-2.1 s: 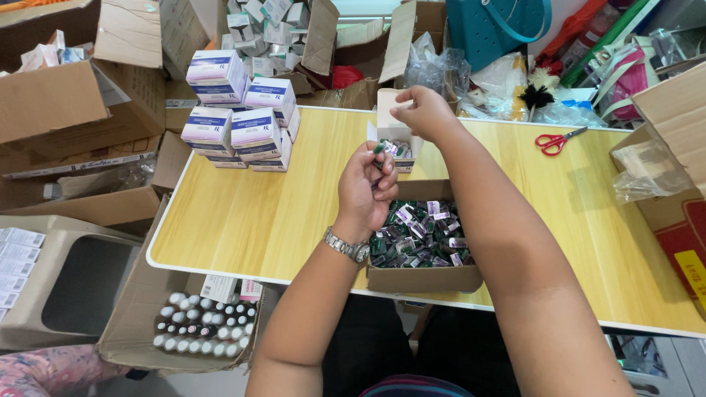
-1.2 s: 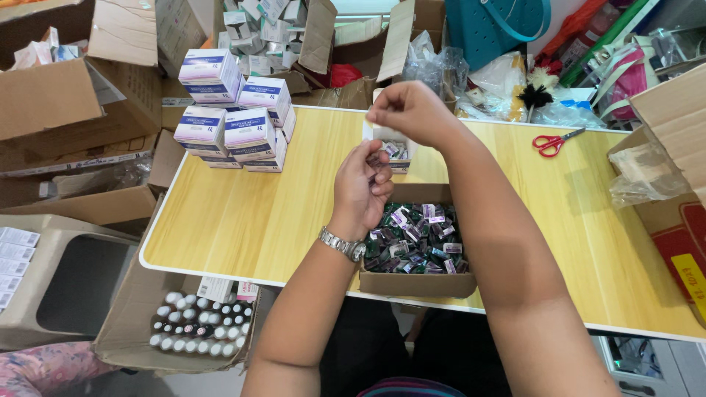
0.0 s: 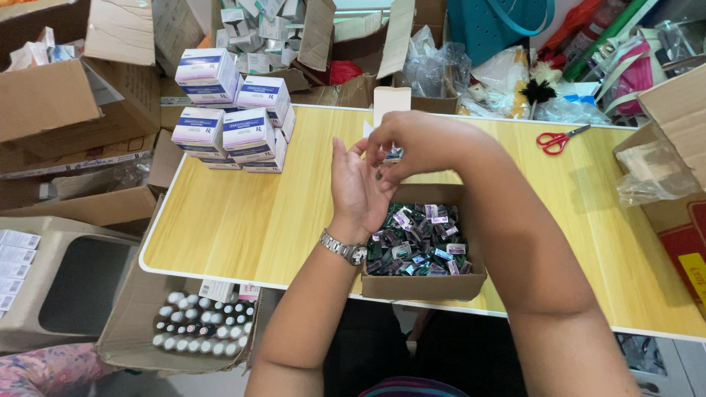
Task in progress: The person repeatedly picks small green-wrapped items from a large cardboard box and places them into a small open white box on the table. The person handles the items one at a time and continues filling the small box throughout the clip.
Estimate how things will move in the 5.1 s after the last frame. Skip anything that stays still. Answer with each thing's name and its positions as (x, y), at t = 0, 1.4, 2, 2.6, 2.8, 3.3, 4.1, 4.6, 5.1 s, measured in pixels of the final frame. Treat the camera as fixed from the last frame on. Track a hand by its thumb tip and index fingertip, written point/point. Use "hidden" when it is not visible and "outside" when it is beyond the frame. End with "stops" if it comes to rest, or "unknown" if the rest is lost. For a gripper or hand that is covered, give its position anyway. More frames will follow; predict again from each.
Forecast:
handful of green-wrapped packets: hidden (417, 222) (403, 219) (399, 160) (390, 125) (394, 117) (388, 119) (443, 225) (404, 146)
left hand: (334, 139)/(371, 141) (426, 215)/(433, 213) (434, 195)/(431, 205) (420, 141)/(415, 152) (399, 134)/(384, 131) (402, 124)/(390, 121) (409, 98)/(409, 98) (452, 218)/(453, 225) (419, 134)/(422, 133)
right hand: (388, 180)/(378, 165) (465, 174)/(465, 171) (461, 177)/(460, 173) (459, 180)/(456, 176) stops

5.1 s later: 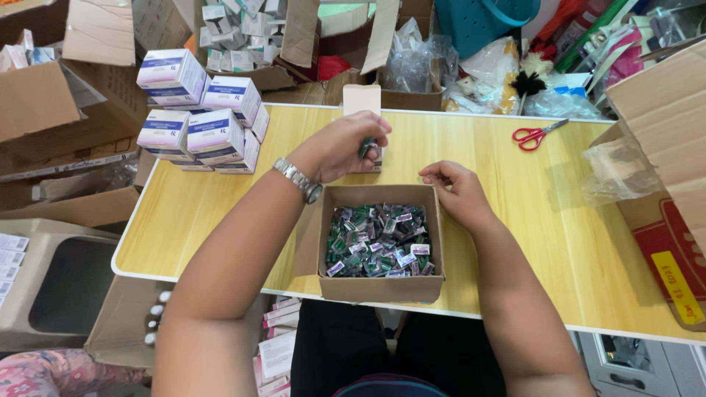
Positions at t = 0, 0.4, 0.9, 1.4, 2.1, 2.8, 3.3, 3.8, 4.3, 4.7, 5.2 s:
handful of green-wrapped packets: (367, 147) (374, 132) hidden hidden hidden hidden hidden hidden hidden hidden hidden
handful of green-wrapped packets: hidden hidden hidden hidden hidden (388, 216) (383, 213) (340, 152) (328, 127) (289, 139) (307, 159)
left hand: (381, 134)/(385, 133) (382, 133)/(366, 138) (360, 119)/(368, 116) (367, 130)/(378, 125) (401, 263)/(417, 232) (399, 211)/(407, 209) (393, 211)/(398, 206) (341, 129)/(351, 125) (329, 109)/(346, 100) (282, 127)/(288, 115) (303, 143)/(310, 138)
right hand: (427, 180)/(424, 175) (428, 181)/(423, 176) (428, 179)/(424, 174) (429, 180)/(423, 175) (430, 178)/(427, 174) (417, 226)/(426, 194) (398, 114)/(404, 102) (365, 79)/(353, 95) (368, 111)/(357, 108) (363, 114)/(355, 104) (352, 122)/(352, 97)

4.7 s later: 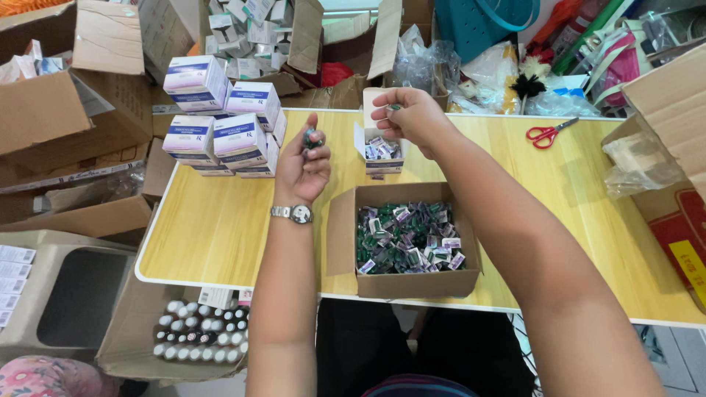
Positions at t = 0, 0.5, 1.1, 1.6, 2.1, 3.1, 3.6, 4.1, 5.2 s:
brown cardboard box of green packets: (413, 239) (413, 239) (472, 225) (506, 200) stops
small open white box: (383, 147) (383, 147) (383, 147) (382, 145) (382, 140) (370, 156) stops
handful of green-wrapped packets: (313, 140) (329, 160) (333, 162) (326, 161) (325, 160) (349, 155) (340, 164) (335, 162) (335, 160)
left hand: (306, 128)/(313, 117) (325, 144)/(331, 140) (328, 145)/(337, 144) (324, 147)/(331, 139) (321, 147)/(329, 136) (357, 150)/(363, 136) (329, 148)/(338, 136) (318, 147)/(330, 137) (314, 147)/(333, 133)
right hand: (387, 115)/(378, 105) (377, 122)/(376, 98) (458, 180)/(435, 180) (392, 175)/(390, 172) (377, 180)/(380, 181) (360, 149)/(356, 142) (361, 149)/(366, 141) (365, 143)/(374, 124) (377, 130)/(378, 128)

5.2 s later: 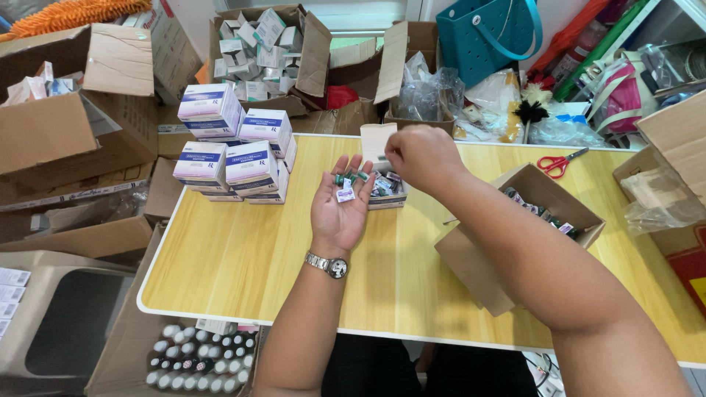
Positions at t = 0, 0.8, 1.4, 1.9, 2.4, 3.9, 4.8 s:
handful of green-wrapped packets: (347, 184) (341, 185) (361, 175) (360, 180) (352, 176) (369, 168) (367, 169)
left hand: (326, 171)/(346, 157) (329, 168)/(341, 154) (351, 147)/(373, 155) (362, 161)/(366, 141) (353, 161)/(359, 144) (354, 156)/(371, 153) (356, 161)/(362, 142)
right hand: (392, 155)/(392, 153) (385, 165)/(389, 145) (371, 164)/(370, 152) (381, 160)/(383, 150) (390, 159)/(391, 148) (371, 152)/(380, 152) (372, 182)/(366, 163)

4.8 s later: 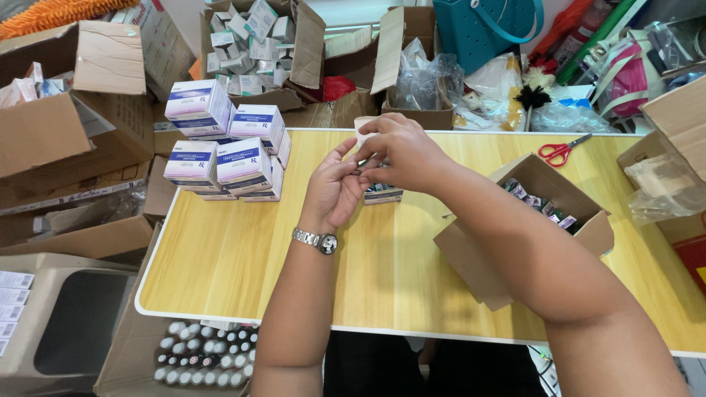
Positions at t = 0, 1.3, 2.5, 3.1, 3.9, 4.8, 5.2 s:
handful of green-wrapped packets: hidden hidden (467, 170) (405, 164) (405, 166) (398, 166) hidden
left hand: (351, 158)/(356, 137) (397, 175)/(398, 162) (434, 198)/(428, 174) (399, 176)/(394, 167) (411, 178)/(402, 163) (392, 166)/(389, 157) (394, 174)/(387, 152)
right hand: (366, 179)/(360, 159) (489, 177)/(488, 176) (462, 155)/(457, 153) (395, 150)/(395, 146) (390, 148)/(407, 155) (397, 162)/(387, 147) (404, 143)/(392, 127)

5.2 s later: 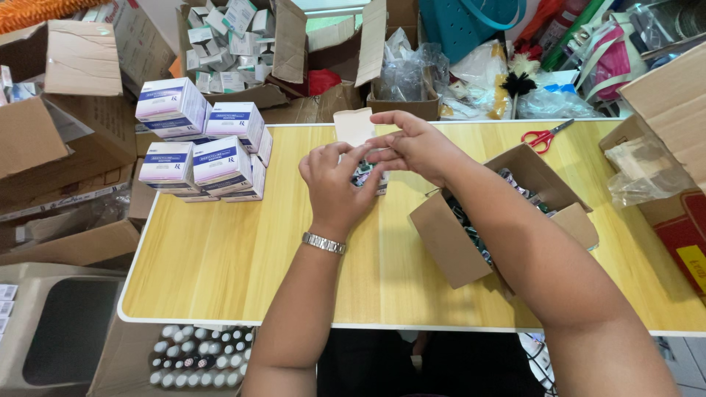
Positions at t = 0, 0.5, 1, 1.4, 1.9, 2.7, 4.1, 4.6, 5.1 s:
handful of green-wrapped packets: hidden hidden hidden (481, 196) (433, 161) (414, 146) (398, 151) (397, 154) (395, 169)
left hand: (378, 170)/(369, 147) (367, 170)/(358, 149) (373, 168)/(372, 165) (374, 171)/(371, 168) (408, 189)/(399, 173) (365, 164)/(359, 160) (369, 165)/(364, 156) (375, 171)/(367, 164) (373, 164)/(370, 159)
right hand: (388, 138)/(375, 122) (396, 114)/(393, 89) (483, 245)/(454, 210) (481, 206)/(478, 201) (422, 164)/(426, 167) (401, 139)/(404, 142) (386, 152)/(384, 149) (384, 150)/(380, 149) (385, 167)/(377, 165)

